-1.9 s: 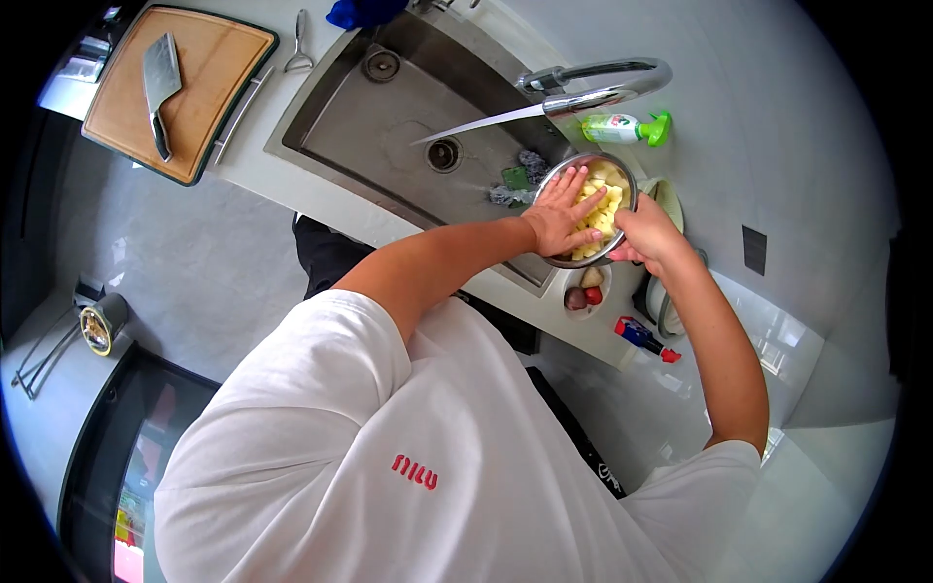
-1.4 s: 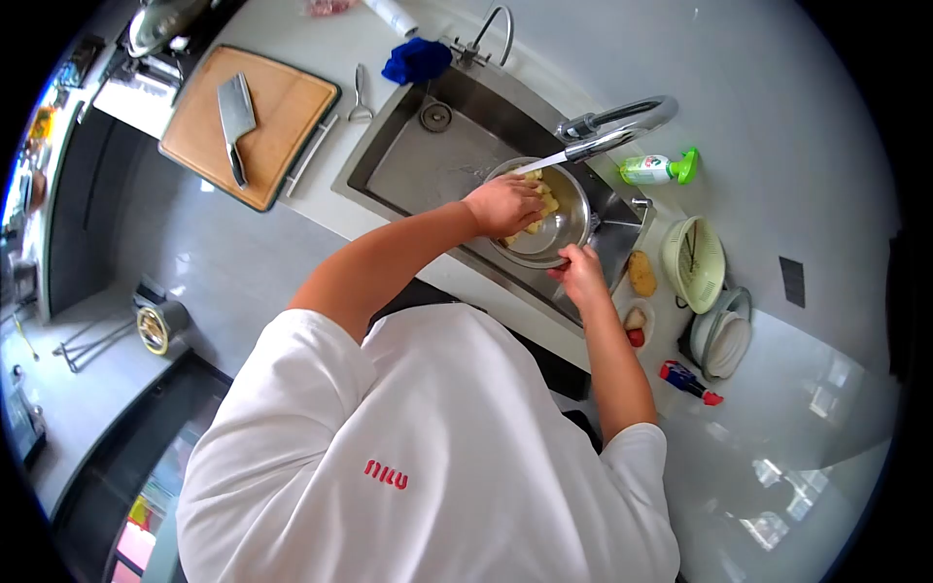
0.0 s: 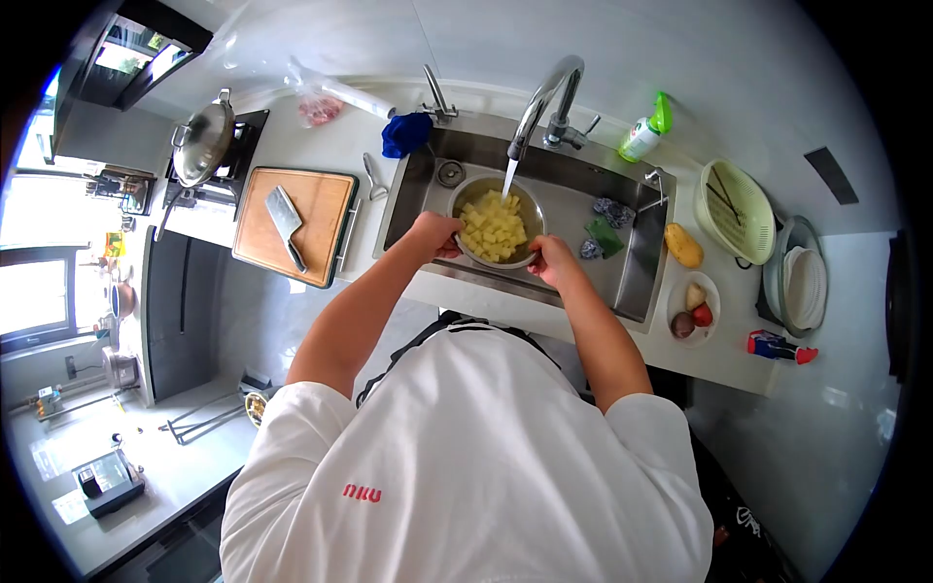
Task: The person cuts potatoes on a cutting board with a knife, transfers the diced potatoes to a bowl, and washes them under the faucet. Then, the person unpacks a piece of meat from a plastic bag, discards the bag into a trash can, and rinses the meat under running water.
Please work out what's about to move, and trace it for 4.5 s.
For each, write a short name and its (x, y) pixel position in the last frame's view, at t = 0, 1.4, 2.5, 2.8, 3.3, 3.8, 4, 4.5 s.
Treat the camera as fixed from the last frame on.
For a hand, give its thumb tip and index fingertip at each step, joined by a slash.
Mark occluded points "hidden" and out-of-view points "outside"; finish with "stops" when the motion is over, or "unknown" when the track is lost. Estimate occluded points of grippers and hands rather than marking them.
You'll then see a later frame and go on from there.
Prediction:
steel bowl of diced potatoes: (497, 222) (496, 228) (505, 193) (504, 196) (505, 203) (496, 226) (486, 244) (400, 224)
left hand: (464, 224)/(461, 233) (464, 243)/(465, 245) (476, 219)/(479, 220) (476, 220)/(477, 223) (479, 227)/(477, 229) (463, 250)/(463, 253) (455, 263)/(453, 271) (350, 255)/(357, 248)
right hand: (530, 244)/(532, 240) (540, 203)/(538, 177) (591, 142)/(594, 136) (588, 113)/(588, 115) (576, 100)/(575, 105) (534, 233)/(534, 238) (527, 258)/(525, 253) (437, 251)/(438, 250)

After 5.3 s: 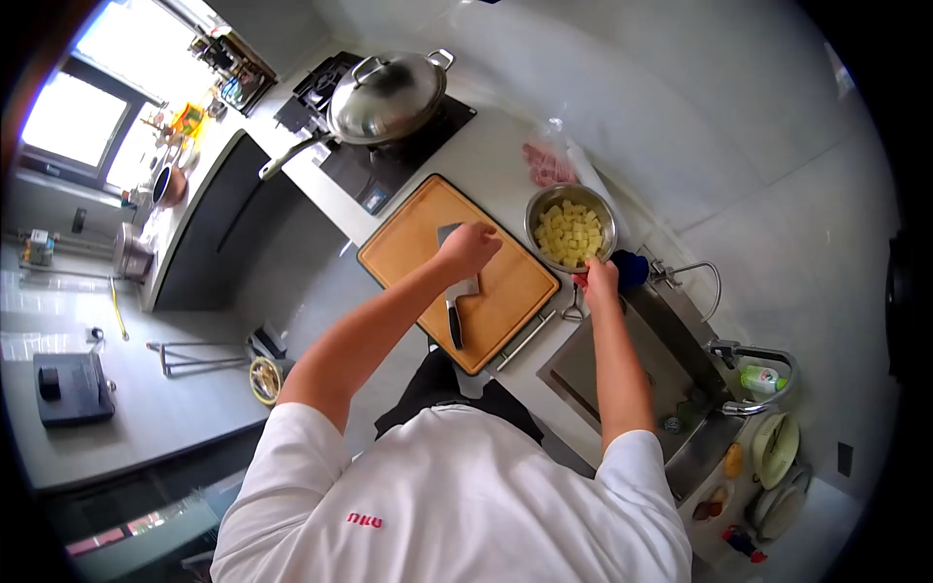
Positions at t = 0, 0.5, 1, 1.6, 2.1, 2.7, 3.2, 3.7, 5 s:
clear plastic bag: (548, 157) (556, 162) (493, 134) (401, 223) (389, 232) (404, 229) (419, 233) (409, 232) (389, 233)
piece of raw meat: (547, 166) (547, 166) (476, 143) (395, 236) (384, 238) (391, 234) (389, 240) (400, 243) (480, 288)
left hand: (496, 243)/(489, 233) (546, 137)/(550, 133) (480, 117)/(492, 116) (370, 205)/(376, 200) (340, 215)/(343, 211) (360, 243)/(365, 237) (374, 233)/(366, 218) (371, 221)/(384, 231) (361, 193)/(364, 195)
right hand: (587, 257)/(587, 257) (563, 350)/(575, 347) (485, 212)/(501, 204) (436, 226)/(438, 230) (426, 237)/(432, 237) (461, 216)/(458, 219) (403, 246)/(403, 245) (395, 234)/(406, 233) (491, 301)/(487, 279)

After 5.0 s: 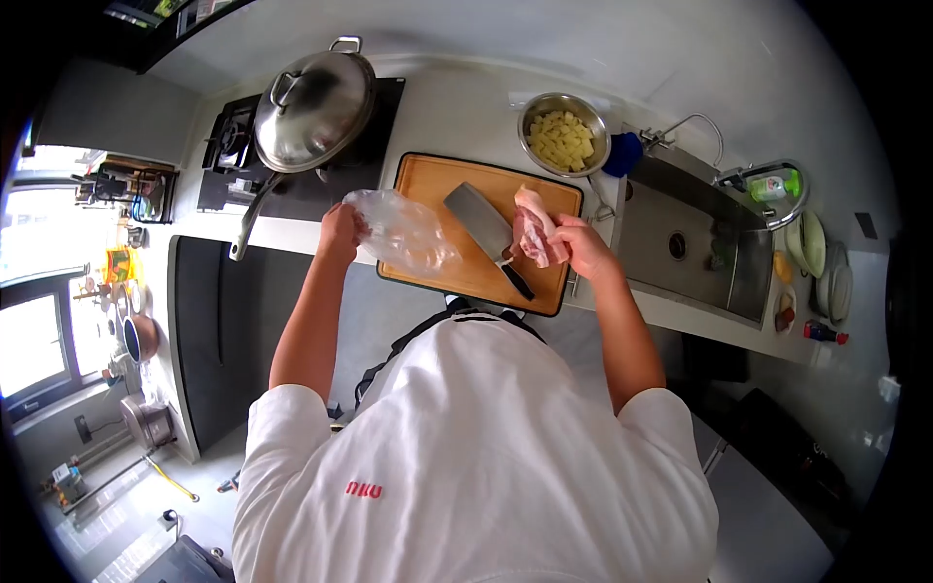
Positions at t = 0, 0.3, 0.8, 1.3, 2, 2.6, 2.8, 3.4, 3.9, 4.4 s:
clear plastic bag: (404, 232) (445, 209) (539, 223) (416, 334) (216, 482) (258, 519) (270, 525) (302, 482) (296, 485) (262, 485)
left hand: (352, 210)/(357, 210) (370, 181)/(391, 169) (427, 218)/(420, 197) (452, 306)/(435, 275) (271, 415)/(259, 405) (301, 472)/(299, 469) (307, 487)/(307, 485) (338, 498)/(342, 491) (328, 505)/(331, 497) (266, 490)/(272, 481)
right hand: (553, 237)/(533, 219) (558, 244)/(545, 232) (551, 223)/(538, 217) (454, 293)/(450, 280) (278, 408)/(272, 406) (287, 479)/(281, 477) (301, 485)/(298, 481) (329, 454)/(328, 454) (326, 456)/(328, 460) (289, 418)/(286, 413)

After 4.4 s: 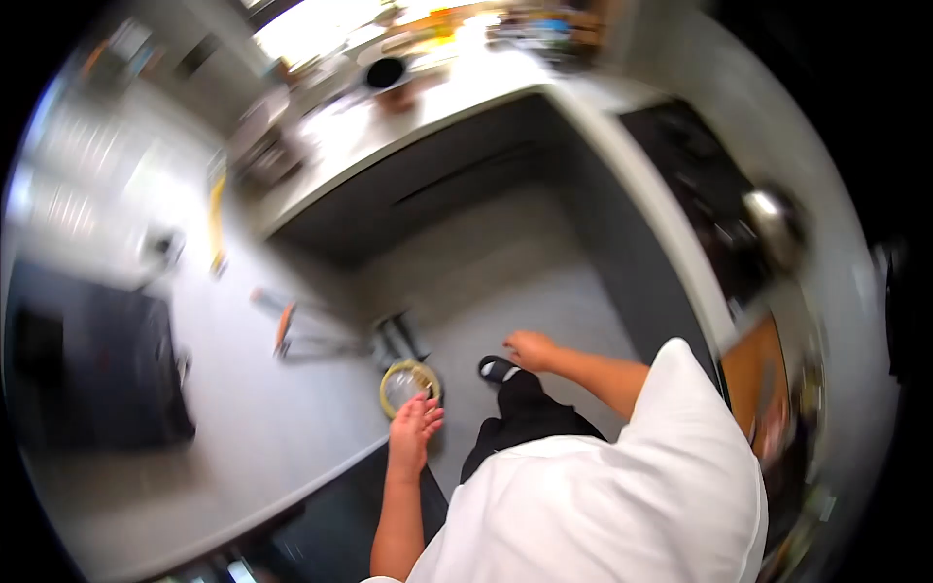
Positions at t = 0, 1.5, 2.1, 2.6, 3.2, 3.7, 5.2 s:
piece of raw meat: (773, 426) (797, 455) (792, 501) (796, 492) (789, 495) stops
left hand: (416, 402)/(424, 395) (809, 459)/(800, 459) (803, 508)/(802, 503) (803, 503)/(802, 498) (809, 494)/(804, 494) (806, 489)/(802, 488) (802, 499)/(798, 496)
right hand: (510, 354)/(505, 345) (805, 473)/(804, 472) (820, 493)/(829, 486) (811, 500)/(817, 492) (810, 494)/(806, 490) stops

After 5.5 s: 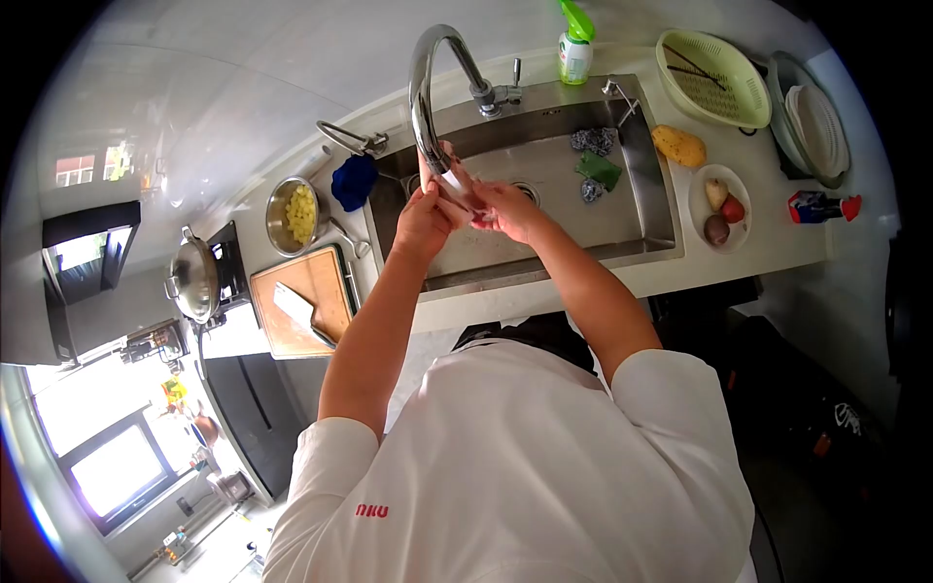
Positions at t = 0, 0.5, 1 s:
piece of raw meat: (453, 187) (458, 202) (477, 194)
left hand: (434, 179)/(444, 170) (445, 205)/(449, 202) (481, 214)/(464, 211)

